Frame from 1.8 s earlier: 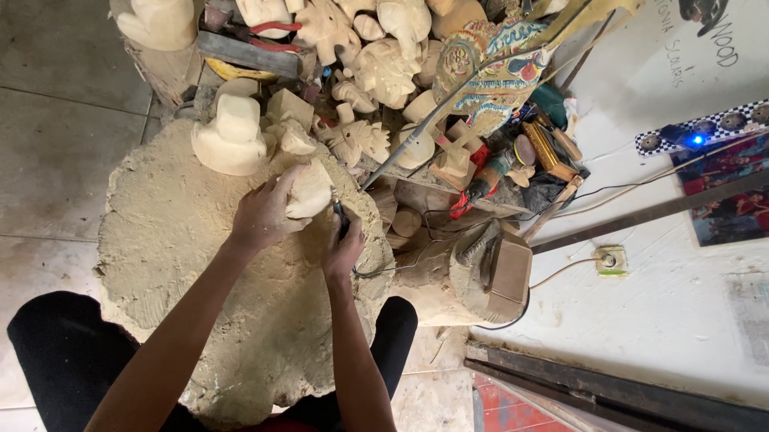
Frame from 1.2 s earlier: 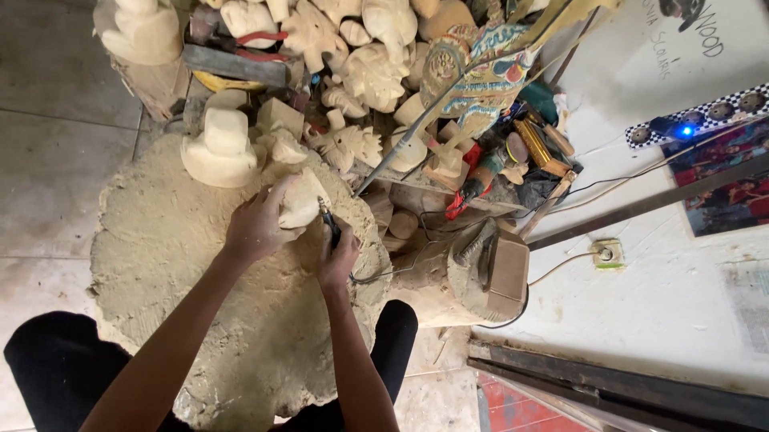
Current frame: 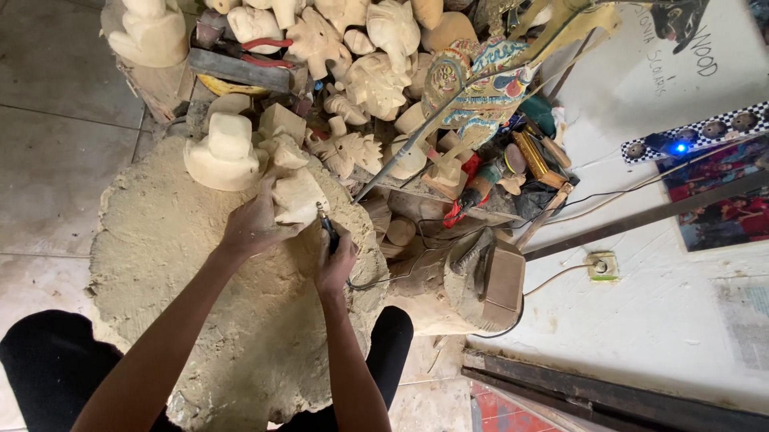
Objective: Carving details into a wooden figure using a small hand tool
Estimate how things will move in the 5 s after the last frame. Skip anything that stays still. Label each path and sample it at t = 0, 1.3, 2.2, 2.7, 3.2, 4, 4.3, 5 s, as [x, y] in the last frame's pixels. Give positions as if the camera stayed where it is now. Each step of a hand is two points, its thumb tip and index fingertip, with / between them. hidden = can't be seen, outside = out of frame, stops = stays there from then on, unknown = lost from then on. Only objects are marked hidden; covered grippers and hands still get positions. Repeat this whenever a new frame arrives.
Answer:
left hand: [307, 233]/[282, 178] [307, 239]/[288, 190] [305, 240]/[289, 189] [305, 236]/[285, 187] [306, 238]/[285, 193] [307, 236]/[288, 191] [306, 234]/[286, 183] [307, 227]/[287, 174]

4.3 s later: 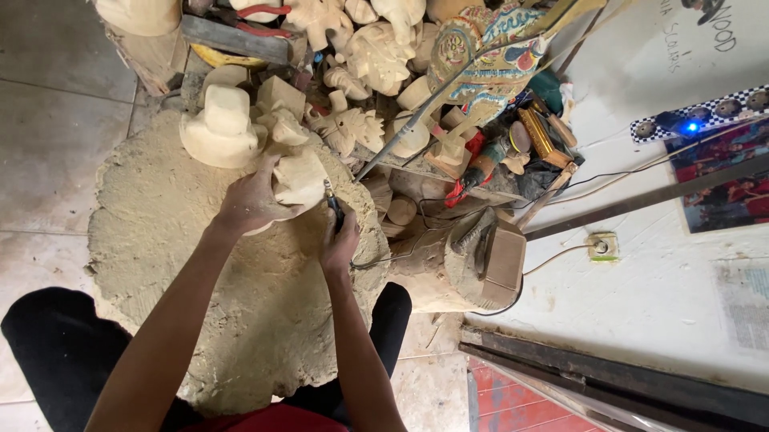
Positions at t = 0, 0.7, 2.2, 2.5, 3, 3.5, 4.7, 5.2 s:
left hand: [307, 213]/[285, 161] [308, 206]/[286, 151] [302, 218]/[303, 155] stops

